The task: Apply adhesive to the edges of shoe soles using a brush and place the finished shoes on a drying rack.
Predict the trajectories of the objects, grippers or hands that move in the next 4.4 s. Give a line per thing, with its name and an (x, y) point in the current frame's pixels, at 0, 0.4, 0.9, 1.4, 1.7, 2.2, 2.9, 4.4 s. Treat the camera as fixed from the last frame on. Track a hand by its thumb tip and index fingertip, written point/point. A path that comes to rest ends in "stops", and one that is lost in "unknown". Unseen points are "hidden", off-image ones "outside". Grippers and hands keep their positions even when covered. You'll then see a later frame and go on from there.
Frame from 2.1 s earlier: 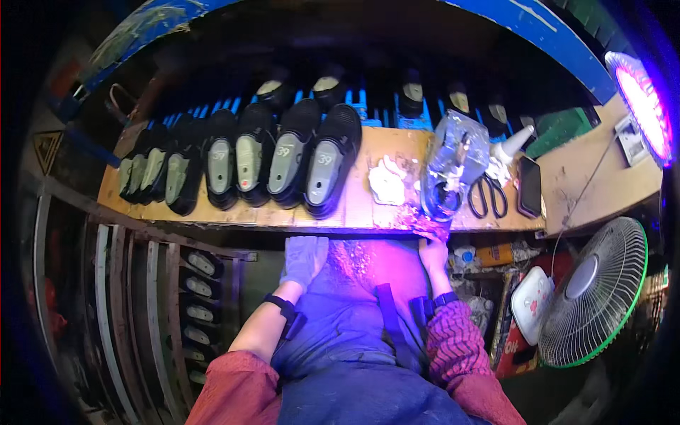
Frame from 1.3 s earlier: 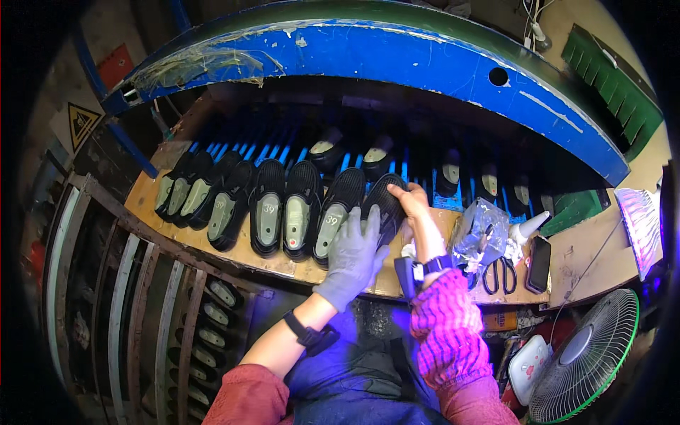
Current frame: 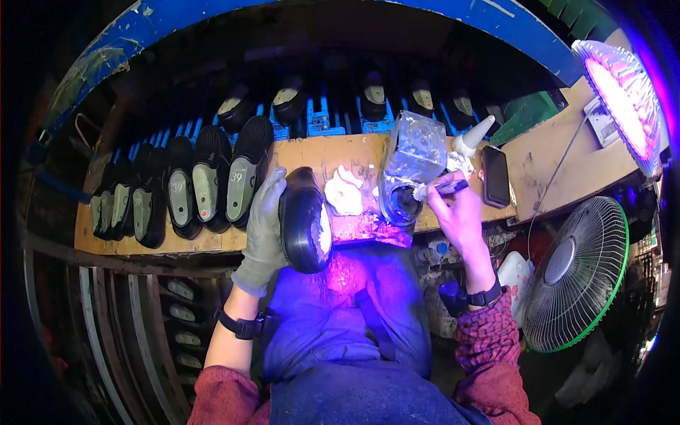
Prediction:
black slip-on shoe: (305, 220) (313, 251) (317, 281) (318, 288) (317, 282) (317, 272) (316, 246) (320, 270)
glue brush with wrapped handle: (436, 190) (448, 214) (362, 213) (357, 201) (371, 232) (399, 250) (435, 291) (385, 231)
left hand: (305, 220)/(278, 177) (304, 250)/(289, 218) (303, 278)/(301, 266) (305, 284)/(301, 263) (303, 277)/(301, 264) (303, 271)/(299, 251) (306, 268)/(281, 206) (306, 265)/(322, 249)
right hand: (428, 187)/(437, 187) (441, 212)/(440, 210) (346, 193)/(352, 198) (338, 185)/(340, 183) (354, 210)/(357, 210) (377, 243)/(385, 248) (388, 313)/(408, 293) (361, 221)/(370, 217)

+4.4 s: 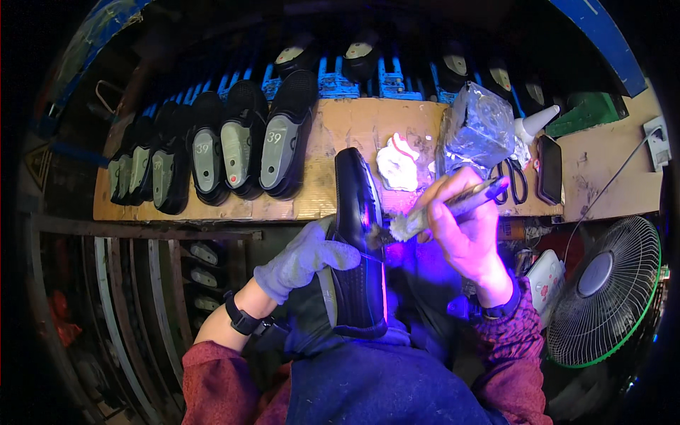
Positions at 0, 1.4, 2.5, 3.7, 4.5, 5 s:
black slip-on shoe: (359, 244) (358, 220) (349, 166) (323, 215) (270, 43) (266, 64)
glue brush with wrapped handle: (438, 212) (409, 139) (385, 292) (439, 156) (521, 177) (501, 182)
left hand: (350, 246)/(369, 226) (356, 269)/(342, 232) (359, 272)/(341, 216) (277, 225)/(295, 200) (287, 44)/(277, 27) (328, 139)/(296, 90)
right hand: (425, 204)/(435, 201) (401, 123)/(411, 134) (368, 316)/(361, 283) (512, 119)/(498, 113) (532, 163)/(530, 164) (500, 179)/(499, 177)

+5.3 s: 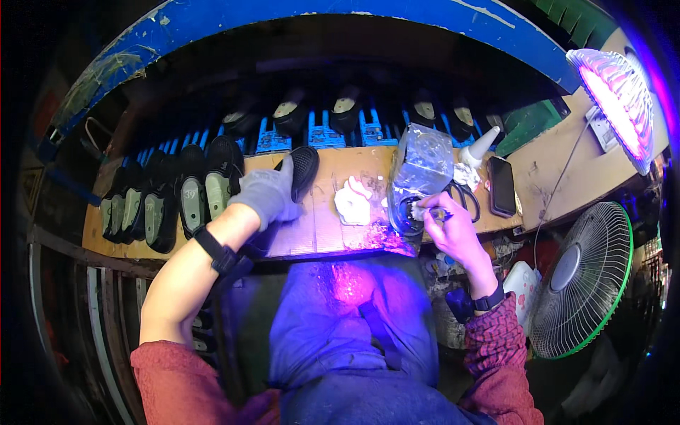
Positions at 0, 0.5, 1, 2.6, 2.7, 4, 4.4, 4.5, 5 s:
black slip-on shoe: (287, 191) (303, 227) (311, 287) (309, 279) (308, 278) (310, 276) (306, 269) (300, 266) (309, 251)
glue brush with wrapped handle: (429, 212) (447, 211) (349, 204) (397, 329) (397, 330) (373, 240) (439, 206) (436, 210) (349, 221)
left hand: (299, 213)/(285, 160) (312, 229)/(276, 178) (320, 315)/(304, 273) (305, 275)/(287, 235) (306, 274)/(285, 233) (312, 295)/(324, 262) (277, 265)/(304, 255) (279, 277)/(313, 265) (303, 264)/(317, 254)
right hand: (425, 213)/(427, 205) (445, 206)/(443, 208) (344, 192)/(349, 193) (377, 345)/(383, 316) (377, 352)/(385, 321) (360, 235)/(369, 233) (434, 201)/(439, 203) (433, 205)/(438, 207) (348, 205)/(355, 211)

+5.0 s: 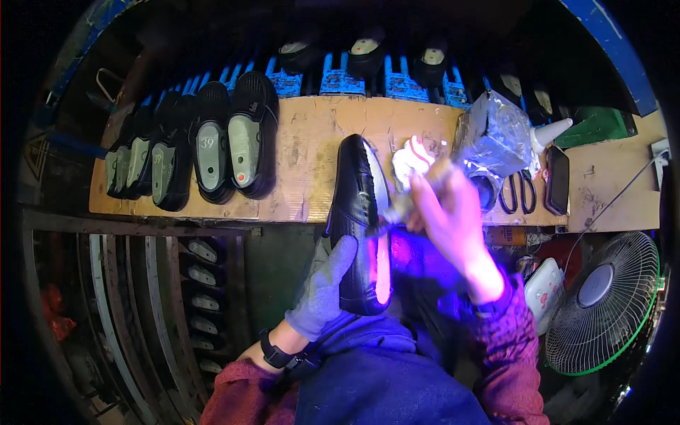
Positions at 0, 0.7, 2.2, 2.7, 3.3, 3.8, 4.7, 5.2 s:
black slip-on shoe: (361, 225) (366, 227) (333, 221) (352, 218) (341, 211) (299, 114) (282, 77) (273, 58)
black slip-on shoe with red sticker: (252, 136) (252, 136) (252, 136) (252, 136) (252, 136) (252, 136) (252, 136) (312, 159)
glue brush with wrapped handle: (414, 194) (414, 207) (445, 203) (466, 164) (428, 244) (530, 202) (525, 190) (497, 198)
left hand: (349, 239)/(365, 226) (350, 235)/(381, 225) (323, 236)/(333, 210) (355, 259)/(333, 222) (344, 241)/(326, 213) (286, 76)/(321, 80) (302, 69)/(261, 67) (321, 195)/(309, 112)
right hand: (416, 175)/(423, 183) (401, 196)/(415, 198) (440, 198)/(435, 190) (470, 143)/(471, 144) (413, 235)/(422, 238) (541, 181)/(535, 188) (532, 177)/(529, 180) (492, 194)/(496, 186)

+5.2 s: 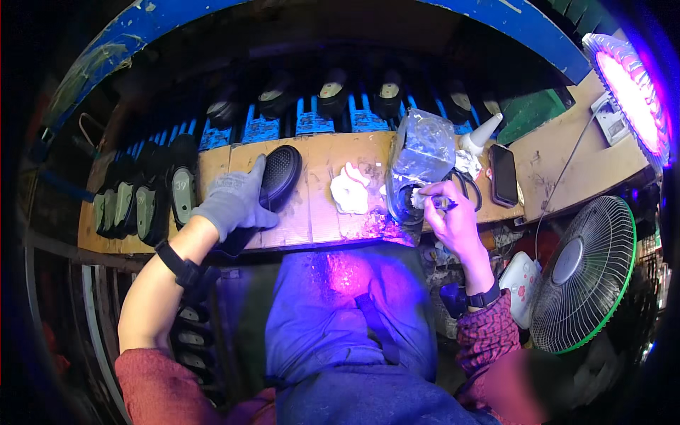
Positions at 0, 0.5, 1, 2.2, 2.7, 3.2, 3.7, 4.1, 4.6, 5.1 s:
black slip-on shoe with red sticker: (263, 193) (287, 236) (300, 281) (305, 280) (291, 266) (315, 283) (304, 267) (286, 256) (298, 244) (299, 243)
glue brush with wrapped handle: (431, 202) (454, 205) (346, 210) (378, 286) (401, 277) (382, 211) (375, 252) (438, 196) (367, 242) (341, 213)
left hand: (275, 224)/(259, 155) (291, 242)/(267, 204) (297, 295)/(292, 265) (291, 272)/(293, 261) (304, 302)/(286, 229) (322, 340)/(311, 265) (310, 295)/(318, 252) (257, 261)/(292, 248) (292, 255)/(308, 246) (289, 254)/(309, 247)
right hand: (426, 200)/(429, 191) (453, 197)/(448, 199) (334, 192)/(339, 195) (356, 276)/(372, 281) (379, 277)/(393, 265) (376, 191)/(382, 198) (365, 254)/(373, 241) (435, 189)/(439, 193) (374, 218)/(377, 227) (324, 204)/(341, 208)

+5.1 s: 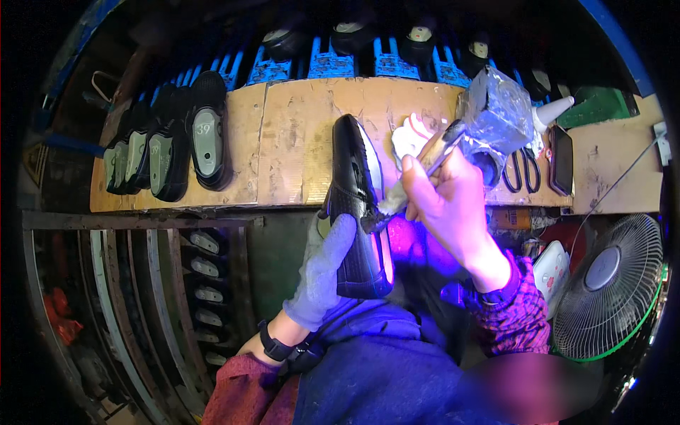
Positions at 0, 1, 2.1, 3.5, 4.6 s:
black slip-on shoe with red sticker: (359, 207) (294, 216) (344, 204) hidden (237, 46)
black slip-on shoe: (208, 132) (208, 132) (208, 132) (208, 132) (367, 181)
glue brush with wrapped handle: (414, 175) (453, 240) (451, 114) (524, 159) (522, 180)
left hand: (342, 218)/(364, 209) (334, 226)/(321, 194) (354, 257)/(303, 202) (254, 32)/(224, 46) (356, 176)/(345, 131)
right hand: (395, 162)/(413, 168) (407, 280)/(393, 263) (445, 93)/(451, 99) (533, 144)/(528, 150) (523, 172)/(516, 174)

